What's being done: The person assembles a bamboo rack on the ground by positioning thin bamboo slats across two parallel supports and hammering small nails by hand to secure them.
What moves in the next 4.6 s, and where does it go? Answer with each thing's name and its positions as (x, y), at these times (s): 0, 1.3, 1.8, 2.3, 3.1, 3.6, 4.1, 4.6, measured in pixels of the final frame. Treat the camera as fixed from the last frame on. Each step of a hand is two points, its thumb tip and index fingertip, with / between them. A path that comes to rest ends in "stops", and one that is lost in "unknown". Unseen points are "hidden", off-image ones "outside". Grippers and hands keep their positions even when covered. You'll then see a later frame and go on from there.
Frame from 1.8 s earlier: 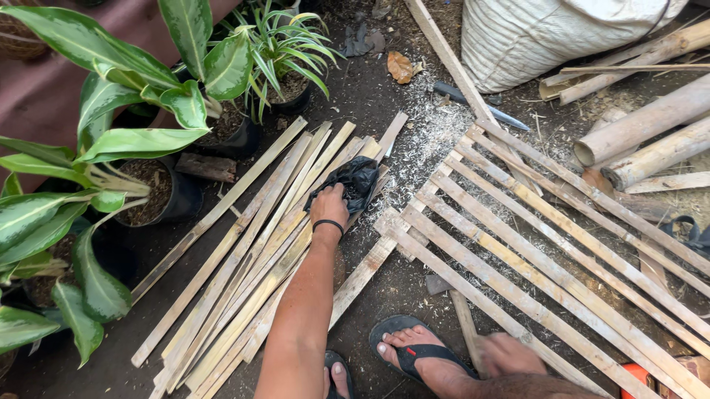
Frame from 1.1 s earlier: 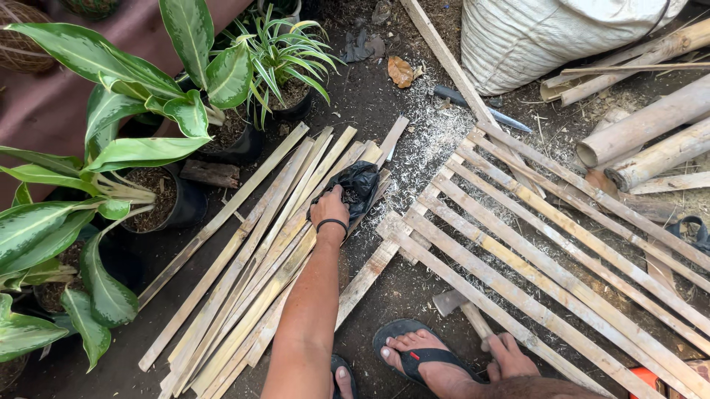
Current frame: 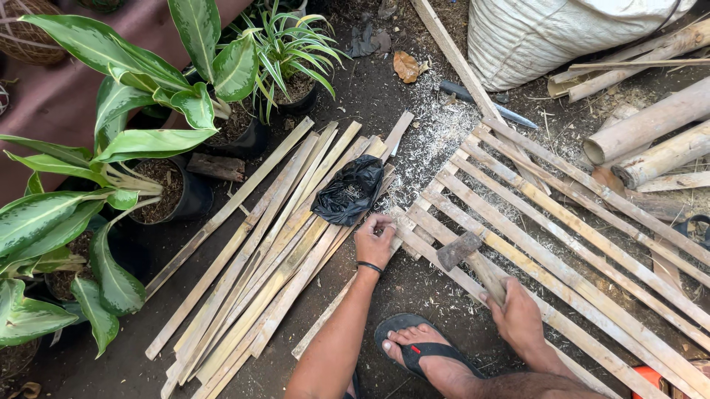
wooden-handled hammer: (479, 269) (459, 250) (431, 239) (420, 245) (455, 249) (433, 244) (414, 243) (422, 242)
left hand: (391, 225)/(391, 221) (400, 231)/(392, 218) (398, 231)/(389, 219) (394, 234)/(388, 218) (403, 240)/(379, 216) (401, 241)/(379, 218) stops
right hand: (482, 295)/(502, 287) (467, 283)/(465, 274) (447, 275)/(445, 252) (452, 284)/(436, 255) (452, 276)/(463, 260) (446, 280)/(439, 265) (446, 286)/(434, 259) (450, 285)/(442, 258)

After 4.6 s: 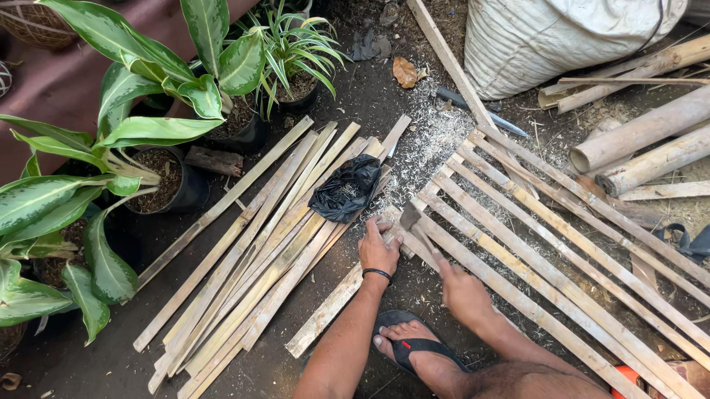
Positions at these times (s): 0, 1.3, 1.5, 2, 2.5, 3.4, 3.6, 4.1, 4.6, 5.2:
wooden-handled hammer: (423, 236) (413, 298) (412, 291) (419, 295) stops
slatted bamboo rack: (556, 267) (556, 267) (556, 267) (556, 267) (556, 267) (556, 267) (564, 259) (599, 212) (588, 232) (562, 263)
thin bamboo slat: (238, 253) (238, 253) (231, 251) (229, 238) (338, 123) (531, 246) (536, 239) (550, 232) (525, 286) (500, 335)
left hand: (399, 239)/(380, 217) (267, 219)/(257, 206) (273, 225)/(267, 214) (254, 220)/(246, 202) (370, 129)/(344, 83) (373, 290)/(346, 258) (364, 284)/(350, 266) (385, 264)/(371, 245) (387, 257)/(375, 233) (370, 288)/(359, 268)
right hand: (448, 279)/(441, 253) (446, 333)/(438, 309) (440, 325)/(435, 299) (494, 287)/(509, 268) (472, 261)/(474, 243) (541, 282)/(560, 274) (540, 273)/(563, 271) (421, 308)/(429, 294) (379, 332)/(382, 321) (380, 338)/(385, 326)

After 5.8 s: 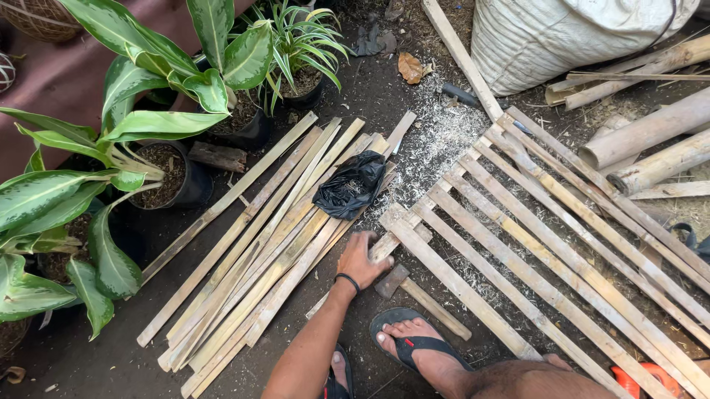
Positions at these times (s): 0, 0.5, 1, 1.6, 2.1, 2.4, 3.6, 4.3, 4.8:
left hand: (389, 261)/(371, 236) (397, 237)/(382, 211) (398, 237)/(379, 208) (397, 236)/(377, 207) (353, 196)/(357, 186) (348, 190)/(353, 189) (392, 222)/(388, 218) (400, 222)/(401, 219) (405, 225)/(403, 214)

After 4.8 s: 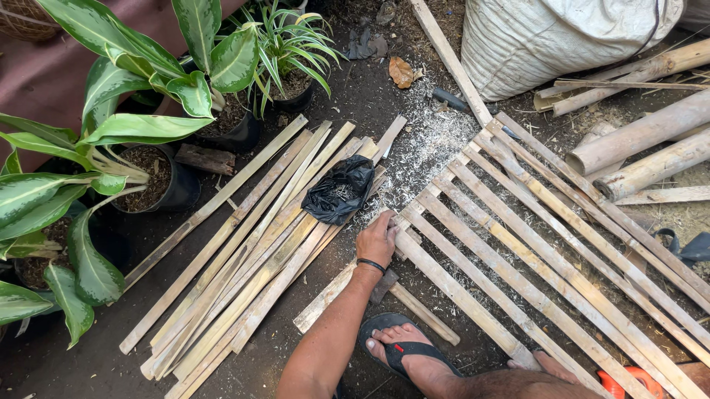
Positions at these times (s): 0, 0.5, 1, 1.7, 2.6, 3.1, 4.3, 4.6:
left hand: (396, 227)/(394, 216) (397, 226)/(394, 225) (335, 191)/(336, 182) (345, 187)/(342, 182) (389, 222)/(388, 218) (394, 223)/(391, 212) (394, 230)/(389, 221) (393, 231)/(388, 216)

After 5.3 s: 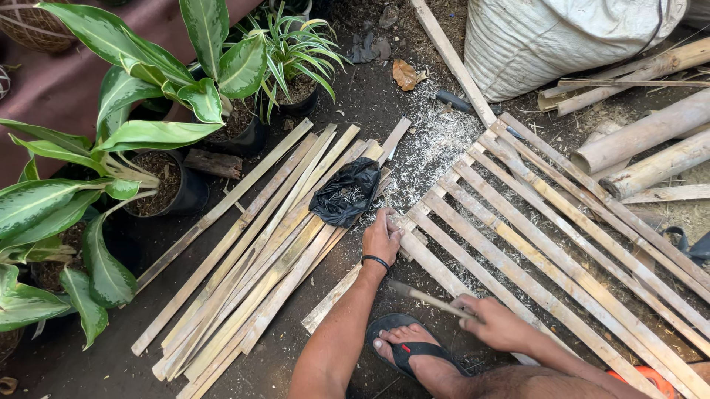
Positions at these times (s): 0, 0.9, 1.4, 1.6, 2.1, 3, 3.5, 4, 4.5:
wooden-handled hammer: (428, 300) (424, 238) (434, 238) (424, 229) (422, 229) (431, 229) (438, 232) (418, 240) (423, 236)
left hand: (400, 231)/(393, 212) (397, 234)/(388, 211) (402, 238)/(387, 212) (405, 238)/(387, 211) (405, 239)/(387, 214) (405, 237)/(386, 211) (407, 240)/(385, 211) stops
right hand: (462, 323)/(455, 308) (444, 268)/(447, 255) (448, 270)/(452, 255) (444, 261)/(447, 245) (441, 261)/(443, 243) (442, 263)/(449, 255) (444, 263)/(450, 254) (441, 266)/(448, 260) (439, 270)/(447, 267)

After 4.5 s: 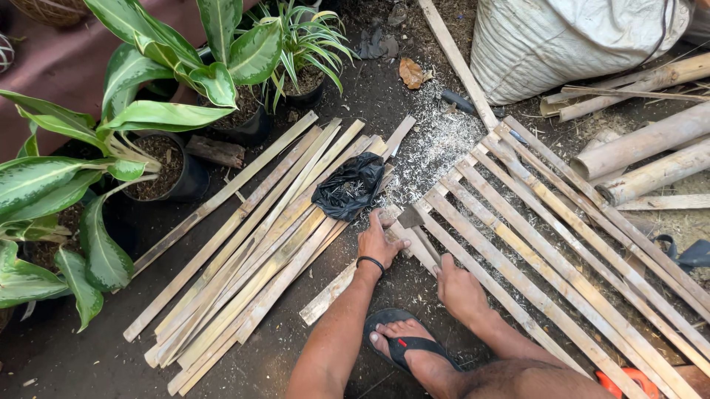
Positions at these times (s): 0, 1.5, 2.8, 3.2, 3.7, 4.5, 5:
wooden-handled hammer: (422, 237) (461, 252) (428, 260) (420, 264) (461, 299) (432, 326) (415, 337)
left hand: (408, 245)/(379, 210) (489, 243)/(492, 249) (454, 249)/(456, 254) (450, 251)/(448, 261) (473, 268)/(481, 288) (376, 191)/(385, 188) (378, 197)/(384, 192)
right hand: (436, 271)/(445, 268) outside outside outside (445, 314)/(443, 300) (428, 347)/(442, 345) (417, 358)/(429, 343)

